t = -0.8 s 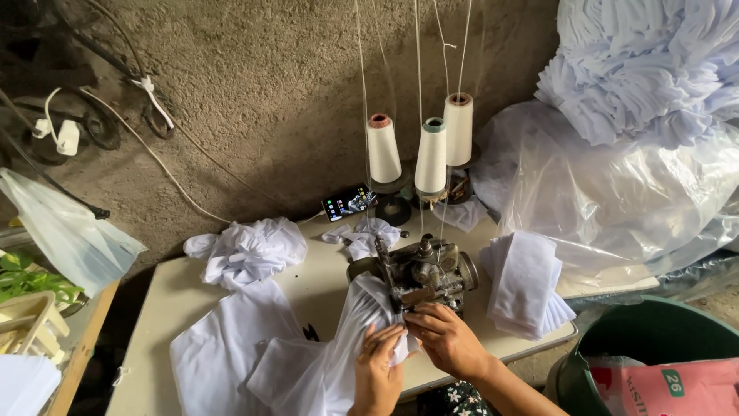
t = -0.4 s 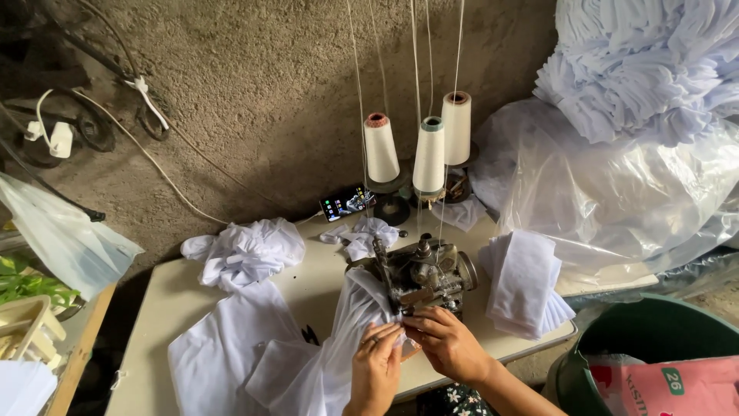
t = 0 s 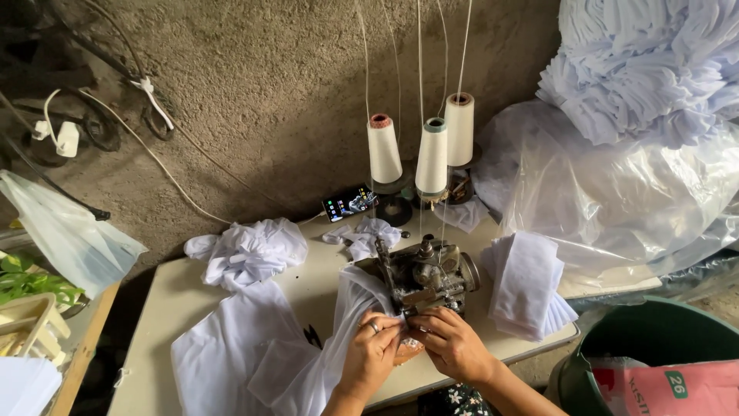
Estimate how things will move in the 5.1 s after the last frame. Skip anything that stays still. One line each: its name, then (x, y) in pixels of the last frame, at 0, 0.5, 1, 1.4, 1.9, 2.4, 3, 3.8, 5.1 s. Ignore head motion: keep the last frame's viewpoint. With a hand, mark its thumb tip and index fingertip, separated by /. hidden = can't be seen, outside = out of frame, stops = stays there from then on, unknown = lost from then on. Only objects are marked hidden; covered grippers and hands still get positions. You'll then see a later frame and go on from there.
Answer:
large white fabric garment piece: (328, 356) (320, 360) (304, 383) (322, 380) (364, 363) (332, 405) (326, 396) (329, 391) (353, 371)
left hand: (401, 333)/(404, 323) (393, 323)/(394, 317) (372, 321)/(374, 323) (415, 325)/(419, 342) (301, 319)/(307, 317) (218, 326)/(214, 320) (323, 344)/(316, 347) (406, 349)/(393, 328) (514, 307)/(504, 298)
right hand: (418, 339)/(406, 331) (447, 346)/(438, 344) (392, 391)/(388, 375) (368, 400)/(364, 386) (445, 373)/(441, 377) (452, 408)/(461, 398) (354, 415)/(349, 393) outside (528, 309)/(528, 311)

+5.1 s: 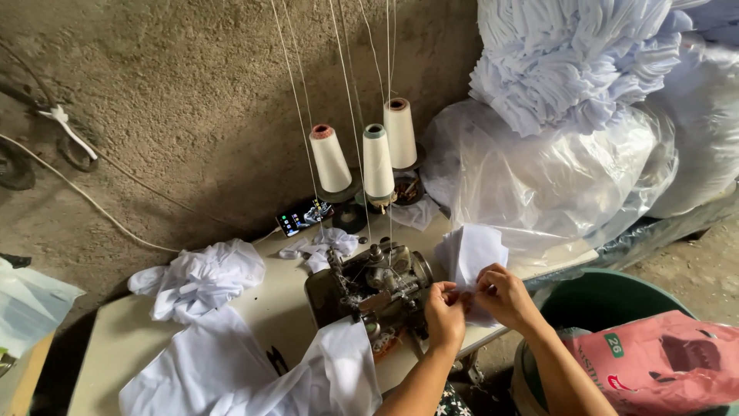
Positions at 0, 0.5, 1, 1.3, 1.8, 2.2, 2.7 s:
small white fabric strip: (478, 263) (504, 257) (485, 318) (421, 353) (349, 357) (357, 377) (372, 397)
left hand: (468, 295)/(458, 287) (459, 300)/(462, 296) (507, 343)/(483, 297) (445, 340)/(448, 326) (329, 338)/(329, 337) (336, 345)/(337, 354) (349, 344)/(332, 352)
right hand: (480, 294)/(481, 296) (555, 263)/(565, 268) (490, 292)/(484, 281) (442, 353)/(420, 270) (396, 366)/(391, 366) (404, 368)/(391, 364) outside

